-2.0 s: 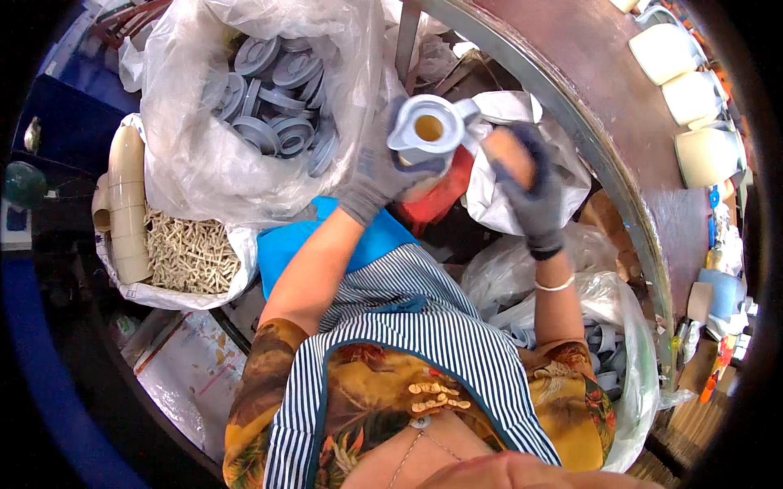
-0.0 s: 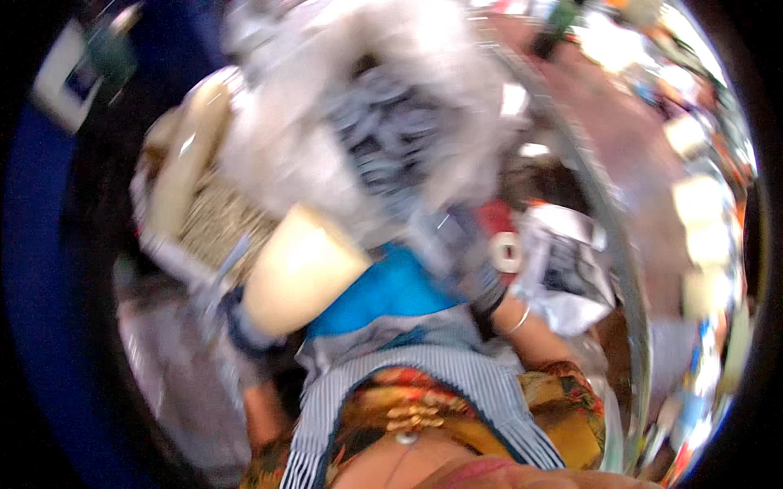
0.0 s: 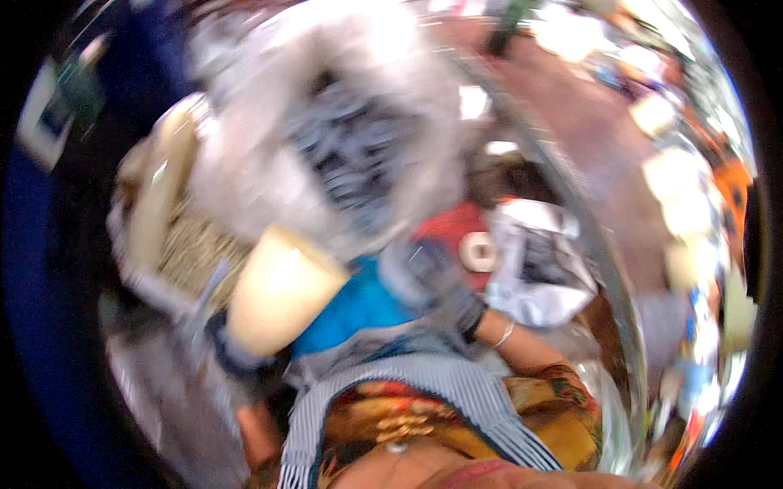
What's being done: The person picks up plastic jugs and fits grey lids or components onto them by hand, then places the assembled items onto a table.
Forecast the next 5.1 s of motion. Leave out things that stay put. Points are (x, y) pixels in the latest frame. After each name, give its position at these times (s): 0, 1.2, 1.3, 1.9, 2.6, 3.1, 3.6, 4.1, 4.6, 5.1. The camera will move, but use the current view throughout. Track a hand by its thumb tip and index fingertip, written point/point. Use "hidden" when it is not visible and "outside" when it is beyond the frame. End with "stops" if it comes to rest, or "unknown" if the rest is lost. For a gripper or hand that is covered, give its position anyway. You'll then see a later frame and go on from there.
cream jug with grey handle: (280, 293) (352, 310) (358, 305) (473, 240) hidden hidden hidden hidden hidden (640, 127)
cream jug body: hidden hidden hidden hidden hidden (206, 400) (206, 400) (175, 365) (204, 363) (374, 368)
grey jug top with spout and handle: hidden hidden hidden hidden hidden hidden (468, 323) (471, 218) (369, 241) (344, 247)
grey round jug base: (404, 271) (446, 301) (444, 287) hidden hidden hidden hidden hidden hidden hidden
cream plastic sprue: hidden hidden hidden hidden hidden hidden hidden hidden (192, 344) (383, 341)
left hand: (224, 317)/(237, 299) (265, 310)/(284, 302) (310, 346)/(303, 315) (416, 332)/(443, 261) (328, 310)/(334, 288) (382, 318)/(386, 295) (455, 322)/(441, 276) (179, 369)/(180, 369) (222, 391)/(218, 372) (333, 377)/(330, 358)
right hand: (402, 300)/(403, 253) (441, 307)/(438, 269) (417, 303)/(411, 273) (498, 310)/(523, 264) (573, 378)/(571, 376) (571, 401)/(571, 411) (500, 301)/(494, 270) (485, 253)/(483, 235) (412, 270)/(403, 257) (373, 289)/(372, 259)

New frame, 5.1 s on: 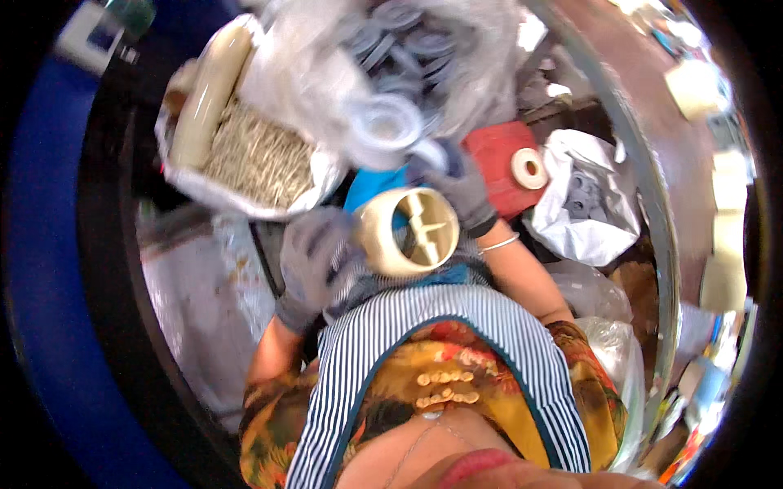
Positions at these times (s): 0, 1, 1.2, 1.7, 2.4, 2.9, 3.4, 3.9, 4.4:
cream jug body: (404, 232) (426, 231) (417, 233) (373, 235) (381, 243) (393, 228) (389, 217) (414, 234) (425, 245)
grey jug top with spout and handle: (385, 130) (390, 120) (380, 129) (401, 128) (382, 118) (413, 157) (413, 159) (421, 174) (412, 176)
cream plastic sprue: (420, 227) (383, 214) hidden hidden hidden hidden hidden hidden hidden
left hand: (363, 265)/(362, 239) (391, 248)/(397, 233) (383, 244)/(381, 240) (273, 141)/(283, 143) (392, 192)/(396, 157) (366, 154)/(405, 152) (369, 150)/(415, 158) (405, 190)/(409, 166) (413, 199)/(407, 165)
right hand: (413, 172)/(414, 146) (399, 167)/(411, 151) (389, 175)/(402, 155) (423, 184)/(430, 171) (411, 139)/(420, 129) (460, 139)/(450, 151) (454, 148)/(446, 156) (456, 169)/(455, 165) (452, 171)/(456, 167)

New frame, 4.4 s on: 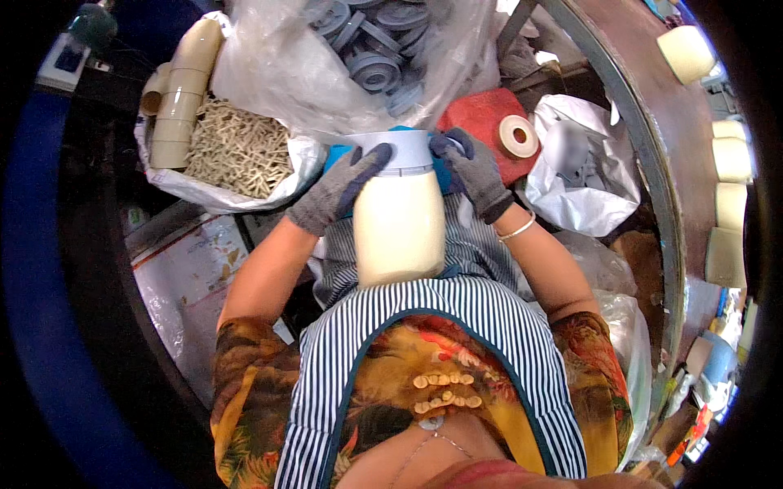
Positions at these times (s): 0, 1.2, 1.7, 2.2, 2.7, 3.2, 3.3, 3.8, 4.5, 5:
cream jug body: (399, 227) (400, 223) (403, 228) (405, 235) (418, 168) (505, 141) (505, 140) (502, 134) (290, 130) (292, 143)
grey jug top with spout and handle: (394, 152) (403, 144) (404, 155) (403, 162) (394, 71) (520, 98) (521, 99) (516, 98) (239, 180) (242, 207)
roll of tape: (517, 136) (517, 136) (517, 136) (517, 136) (516, 127) (660, 125) (607, 94) (560, 67) (516, 139) (516, 139)
left hand: (394, 176)/(388, 141) (367, 135)/(409, 149) (373, 137)/(400, 146) (398, 166)/(396, 151) (390, 100)/(371, 70) (522, 136)/(510, 73) (520, 136)/(509, 74) (502, 128)/(495, 65) (241, 166)/(226, 151) (244, 195)/(225, 177)
right hand: (437, 145)/(442, 141) (442, 139)/(441, 143) (444, 147)/(443, 142) (440, 155)/(444, 152) (500, 145)/(512, 116) (625, 127)/(647, 107) (597, 107)/(615, 83) (583, 54)/(578, 41) (451, 89)/(456, 71) (383, 67)/(375, 46)

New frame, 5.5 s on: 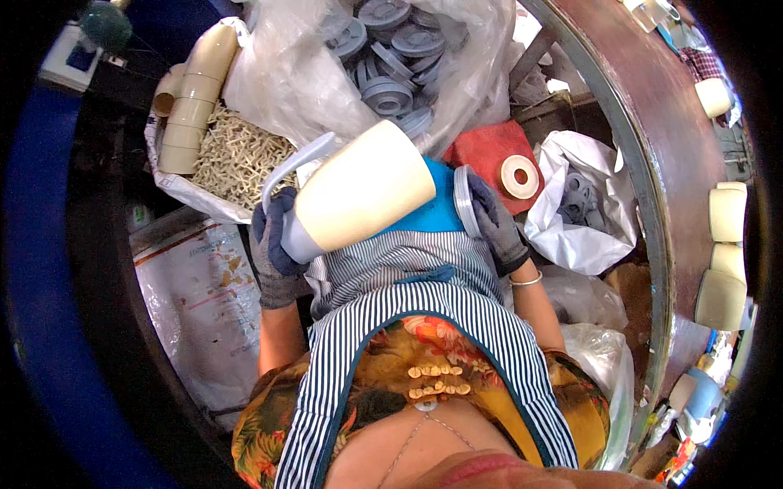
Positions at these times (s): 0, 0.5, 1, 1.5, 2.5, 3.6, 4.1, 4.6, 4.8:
cream jug body: (363, 187) (393, 224) (464, 215) (454, 255) (501, 235) hidden hidden hidden hidden
cream jug body: hidden hidden hidden hidden hidden hidden (197, 282) (201, 274) (181, 281)
grey jug top with spout and handle: (294, 236) (290, 248) (294, 231) (292, 243) (335, 142) hidden hidden hidden hidden
grey round jug base: (465, 202) (465, 199) (500, 186) (501, 236) (531, 190) hidden hidden hidden hidden
left hand: (269, 204)/(285, 193) (275, 192)/(299, 198) (276, 187)/(274, 153) (283, 181)/(310, 187) (366, 102)/(410, 68) (235, 269)/(238, 260) (189, 300)/(183, 333) (198, 277)/(180, 293) (211, 305)/(159, 310)
right hand: (474, 204)/(475, 179) (468, 209)/(465, 163) (484, 197)/(488, 155) (491, 235)/(504, 197) (549, 154)/(539, 118) (505, 170)/(488, 153) (508, 156)/(499, 139) (473, 171)/(465, 150) (420, 192)/(406, 168)

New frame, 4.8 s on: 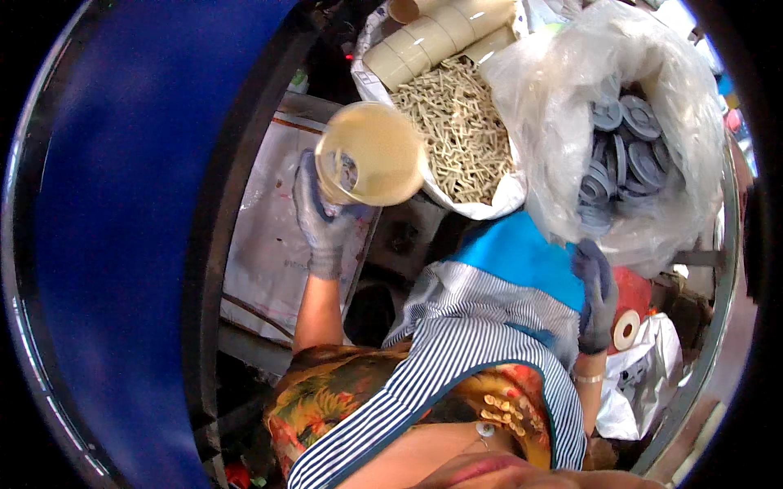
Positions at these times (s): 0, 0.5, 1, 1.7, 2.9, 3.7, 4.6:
cream jug body: (367, 156) (540, 260) (550, 241) (532, 264) (533, 277) (532, 266) (526, 265)
grey jug top with spout and handle: hidden hidden hidden hidden hidden (559, 460) (570, 327)
cream plastic sprue: hidden (546, 242) (535, 234) (520, 223) hidden hidden hidden
left hand: (367, 196)/(322, 156) (501, 297)/(522, 285) (535, 299)/(564, 278) (521, 143)/(509, 166) (564, 232)/(579, 215) (547, 208)/(561, 207) (533, 204)/(550, 207)
right hand: (589, 266)/(588, 242) (534, 290)/(581, 224) (519, 295)/(583, 247) (508, 302)/(567, 250) (488, 464)/(496, 470) (561, 474)/(562, 462) (569, 348)/(585, 344)

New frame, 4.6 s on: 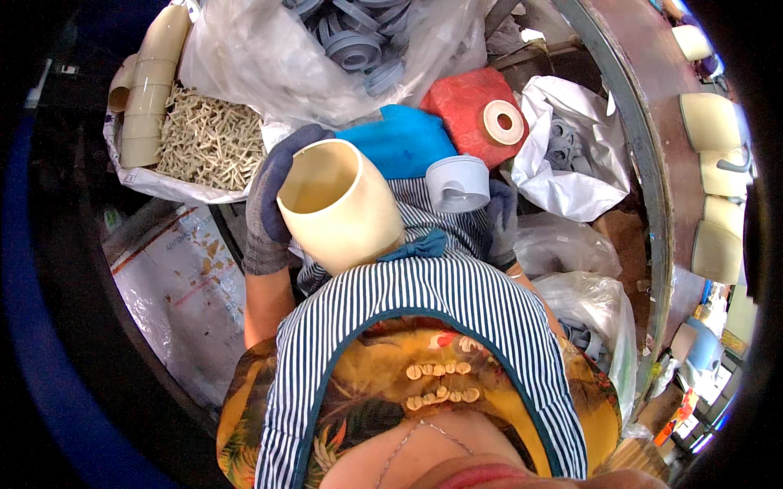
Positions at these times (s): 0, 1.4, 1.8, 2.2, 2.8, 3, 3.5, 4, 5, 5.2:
cream jug body: (340, 208) (380, 208) (384, 215) (383, 224) (494, 110) (498, 124) (499, 123) (510, 120) (251, 136) (260, 105)
grey jug top with spout and handle: (458, 185) (384, 123) (389, 131) (375, 146) (507, 58) (521, 83) (520, 83) (535, 84) (177, 157) hidden
grey round jug base: hidden hidden hidden hidden hidden hidden hidden hidden outside (393, 10)
roll of tape: (503, 122) (503, 122) (503, 122) (503, 122) (523, 164) (556, 168) (588, 59) (590, 153) hidden hidden
left hand: (283, 156)/(309, 132) (330, 109)/(377, 117) (383, 162)/(387, 115) (366, 168)/(355, 134) (512, 102)/(496, 34) (518, 119)/(514, 59) (514, 118)/(510, 54) (562, 94)/(528, 20) (224, 92)/(220, 89) (261, 49)/(258, 44)
right hand: (476, 202)/(489, 183) (426, 97)/(417, 101) (424, 114)/(414, 104) (452, 128)/(455, 99) (549, 165)/(546, 148) (580, 170)/(567, 148) (592, 52)/(597, 34) (606, 139)/(610, 128) outside (374, 13)/(372, 5)

